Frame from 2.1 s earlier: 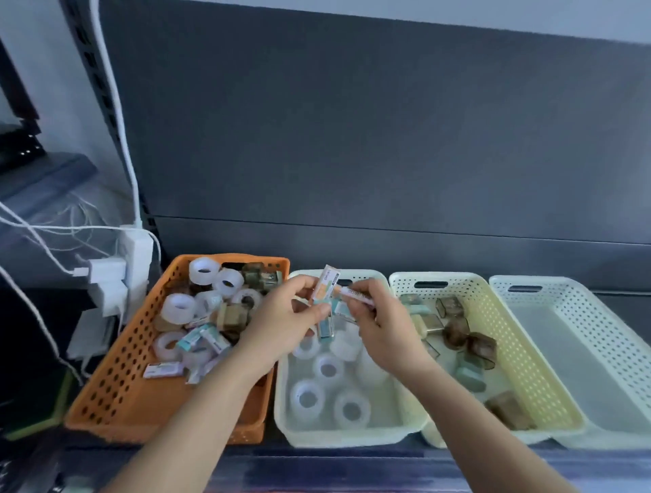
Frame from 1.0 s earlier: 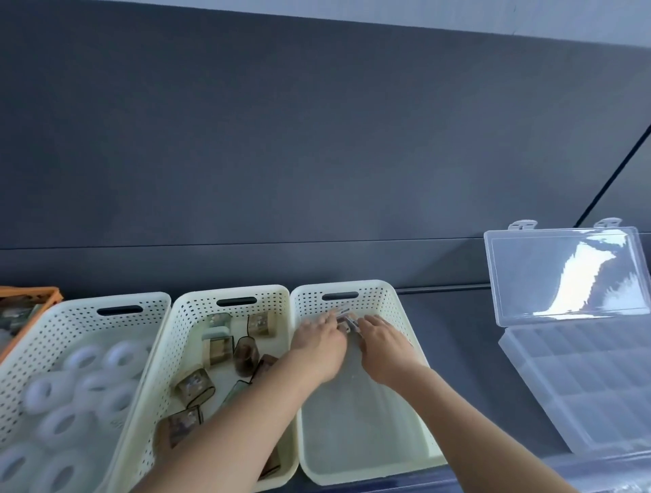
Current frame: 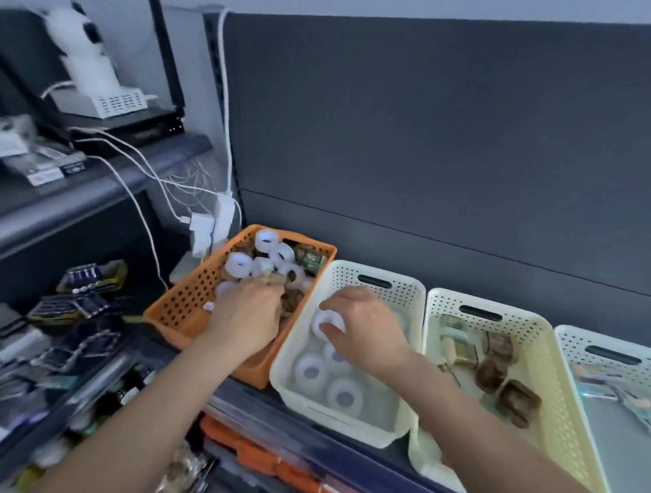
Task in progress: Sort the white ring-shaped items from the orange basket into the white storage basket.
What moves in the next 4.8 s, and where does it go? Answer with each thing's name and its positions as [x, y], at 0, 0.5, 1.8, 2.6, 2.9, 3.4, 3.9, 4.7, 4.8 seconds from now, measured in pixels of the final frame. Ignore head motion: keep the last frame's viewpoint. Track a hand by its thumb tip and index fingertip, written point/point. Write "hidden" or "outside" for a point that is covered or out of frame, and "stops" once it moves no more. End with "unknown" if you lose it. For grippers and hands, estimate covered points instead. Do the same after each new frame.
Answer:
bunch of teal and white erasers: hidden hidden [235, 297] [241, 283] [293, 270] [510, 328] [608, 417] [605, 412] [605, 412]
bunch of purple and teal erasers: hidden hidden [235, 279] [245, 270] [297, 258] [554, 340] outside [637, 446] [634, 445]
left hand: [277, 303]/[283, 295] [216, 301]/[230, 293] [209, 304]/[222, 295] [231, 294]/[243, 271] [284, 282]/[294, 263] [517, 359]/[534, 338] [609, 422]/[615, 415] [448, 322]/[463, 316] [395, 310]/[406, 304]
right hand: [323, 319]/[319, 302] [248, 308]/[249, 295] [233, 299]/[228, 284] [245, 282]/[250, 267] [291, 272]/[298, 263] [533, 347]/[546, 342] outside [527, 353]/[514, 326] [464, 330]/[459, 302]

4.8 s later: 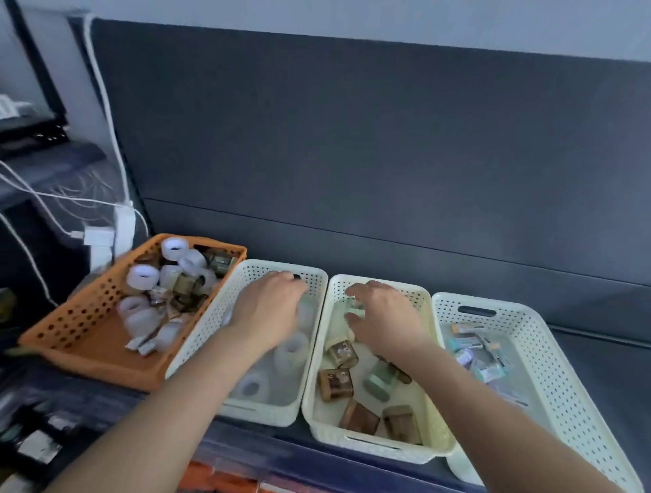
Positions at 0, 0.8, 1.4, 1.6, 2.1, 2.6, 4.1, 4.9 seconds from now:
green pencil sharpener: hidden [212, 262] [204, 260] [221, 264] [279, 249] [346, 326] [341, 329] [341, 329]
cream and brown pencil sharpener: hidden hidden [213, 254] [234, 260] [306, 269] [361, 346] [353, 352] [353, 352]
white tape roll: hidden hidden hidden hidden hidden [137, 318] [174, 277] [256, 300]
white tape roll: hidden hidden hidden hidden hidden [167, 335] [190, 296] [276, 297]
left hand: [289, 297]/[301, 291] [122, 287]/[142, 276] [203, 263]/[213, 245] [219, 263]/[230, 249] [279, 258]/[280, 236] [325, 321]/[340, 319] [159, 278]/[152, 286] [231, 301]/[245, 300]
right hand: [348, 306]/[345, 283] [180, 291]/[170, 271] [215, 263]/[227, 245] [234, 266]/[247, 251] [303, 273]/[317, 261] [368, 330]/[364, 330] [174, 299]/[179, 290] [259, 307]/[262, 300]

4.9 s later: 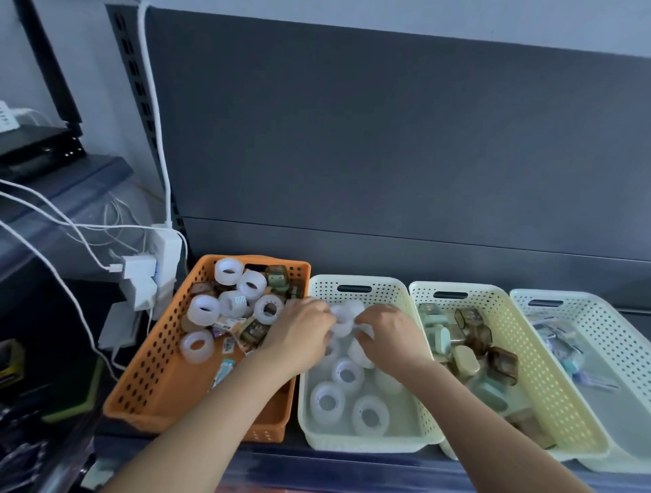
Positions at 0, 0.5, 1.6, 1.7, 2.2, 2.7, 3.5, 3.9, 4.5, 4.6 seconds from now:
brown pencil sharpener: [252, 331] [259, 336] [374, 292] [413, 301] [470, 353] [456, 374] hidden hidden hidden hidden
brown pencil sharpener: hidden [276, 339] [402, 300] [441, 310] [493, 356] hidden hidden hidden hidden hidden
white tape roll: [203, 309] [203, 309] [203, 309] [203, 309] [203, 309] [203, 309] [203, 309] [203, 309] [208, 321] [205, 314]
white tape roll: [197, 346] [197, 346] [197, 346] [197, 346] [197, 346] [197, 346] [197, 346] [197, 346] [197, 346] [194, 368]
left hand: [327, 325]/[334, 321] [246, 333]/[269, 315] [379, 304]/[376, 272] [420, 312]/[415, 279] [484, 366]/[470, 331] [457, 353]/[445, 330] [190, 362]/[209, 352] [192, 348]/[208, 340] [183, 329]/[202, 318] [185, 319]/[194, 312]
right hand: [355, 327]/[351, 319] [275, 331]/[280, 323] [383, 307]/[398, 281] [421, 316]/[435, 291] [488, 364]/[481, 341] [462, 337]/[454, 325] [262, 352]/[265, 343] [263, 375]/[265, 364] [226, 369]/[235, 341] [213, 371]/[201, 353]

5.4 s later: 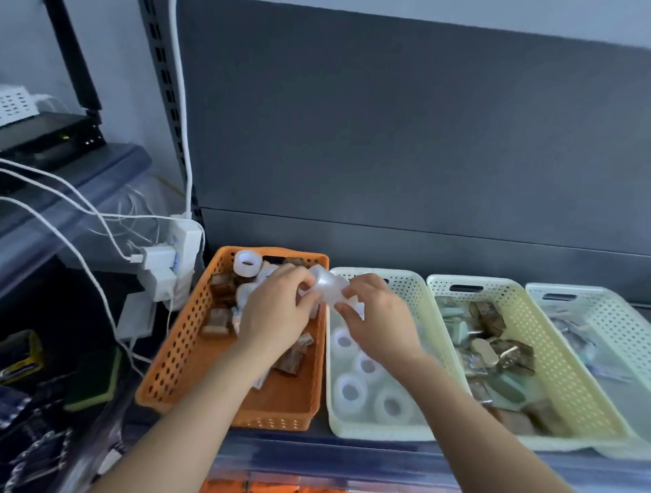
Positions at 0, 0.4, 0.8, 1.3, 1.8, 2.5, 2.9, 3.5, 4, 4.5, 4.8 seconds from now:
white tape roll: [317, 282] [374, 356] [357, 351] hidden hidden hidden hidden hidden hidden hidden hidden
white tape roll: [338, 291] [419, 358] [400, 372] [400, 372] [400, 372] [400, 372] [400, 372] [400, 372] hidden hidden hidden
brown pencil sharpener: [216, 322] [216, 322] [216, 322] [224, 321] [233, 320] [464, 324] [498, 350] hidden hidden hidden hidden
brown pencil sharpener: [291, 360] [291, 360] [289, 359] [286, 359] [279, 325] [496, 329] [530, 357] hidden hidden hidden hidden
pair of teal and white erasers: [254, 368] [254, 368] [254, 368] [254, 368] [254, 368] [254, 368] [254, 368] [254, 368] [266, 363] [254, 367] [255, 360]
bunch of orange and white erasers: hidden hidden hidden hidden hidden [298, 343] [298, 343] [291, 346] [284, 348] [274, 350] [273, 349]
left hand: [318, 286]/[314, 285] [385, 354]/[371, 337] [355, 351]/[350, 352] [215, 322]/[229, 326] [229, 315]/[231, 306] [471, 331]/[463, 304] [468, 348]/[503, 310] [375, 315]/[374, 308] [273, 375]/[251, 356] [247, 374]/[247, 359] [245, 365]/[252, 353]
right hand: [339, 301]/[345, 295] [397, 361]/[400, 344] [375, 353]/[377, 340] [279, 354]/[288, 334] [271, 333]/[281, 309] [478, 332]/[491, 306] [520, 354]/[520, 347] [428, 325]/[424, 301] [299, 343]/[293, 342] [291, 341]/[285, 335] [289, 347]/[286, 341]

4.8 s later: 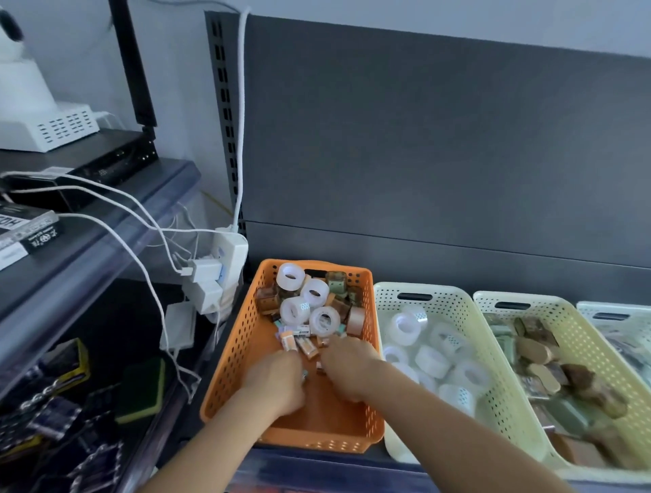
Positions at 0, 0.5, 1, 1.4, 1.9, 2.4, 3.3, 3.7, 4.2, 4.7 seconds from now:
pair of teal and white erasers: [303, 376] [345, 319] [561, 324] outside outside hidden hidden hidden hidden hidden
bunch of orange and white erasers: [320, 365] [370, 312] [584, 323] outside outside hidden hidden hidden outside outside
white tape roll: [295, 311] [295, 311] [295, 311] [295, 311] [295, 311] [295, 311] [295, 310] [297, 308] [369, 280] [418, 336]
white tape roll: [324, 321] [324, 321] [324, 321] [324, 321] [324, 321] [324, 321] [321, 320] [322, 324] [397, 288] [440, 340]
left hand: [294, 381]/[299, 369] [351, 326]/[346, 312] [558, 333]/[550, 322] outside outside/[647, 383] [554, 323]/[551, 317] [291, 322]/[290, 318] [297, 311]/[294, 327] [374, 291]/[369, 294] [409, 352]/[423, 323]
right hand: [338, 364]/[332, 357] [361, 319]/[370, 306] [576, 333]/[586, 329] outside outside [609, 346]/[592, 321] [337, 326]/[326, 316] [335, 320]/[326, 316] [408, 300]/[406, 294] [458, 350]/[449, 332]

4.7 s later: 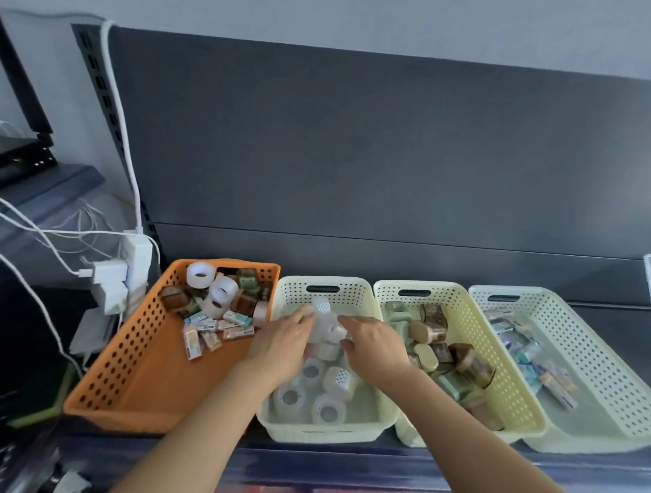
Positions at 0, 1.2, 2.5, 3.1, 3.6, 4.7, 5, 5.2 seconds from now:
white tape roll: [316, 325] [304, 319] hidden hidden hidden hidden hidden hidden
brown pencil sharpener: [174, 298] hidden [411, 312] [397, 319] hidden hidden hidden hidden
brown pencil sharpener: [244, 304] [240, 300] [437, 312] [429, 314] [424, 315] stops
white tape roll: [200, 274] [200, 274] [200, 274] [200, 274] [200, 274] [276, 273] [314, 306] [315, 305]
white tape roll: [224, 290] [224, 290] [224, 290] [224, 290] hidden [307, 281] [334, 319] [333, 321]
left hand: [300, 341]/[316, 312] [171, 288]/[184, 281] [394, 315]/[415, 285] [388, 303]/[385, 289] [238, 288]/[246, 275] [268, 277]/[271, 276] [289, 312]/[319, 293] [293, 314]/[320, 296]
right hand: [343, 335]/[339, 319] [243, 294]/[242, 286] [437, 314]/[445, 301] [414, 302]/[417, 288] [273, 295]/[273, 280] [300, 294]/[309, 277] [337, 310]/[342, 303] [341, 313]/[339, 297]

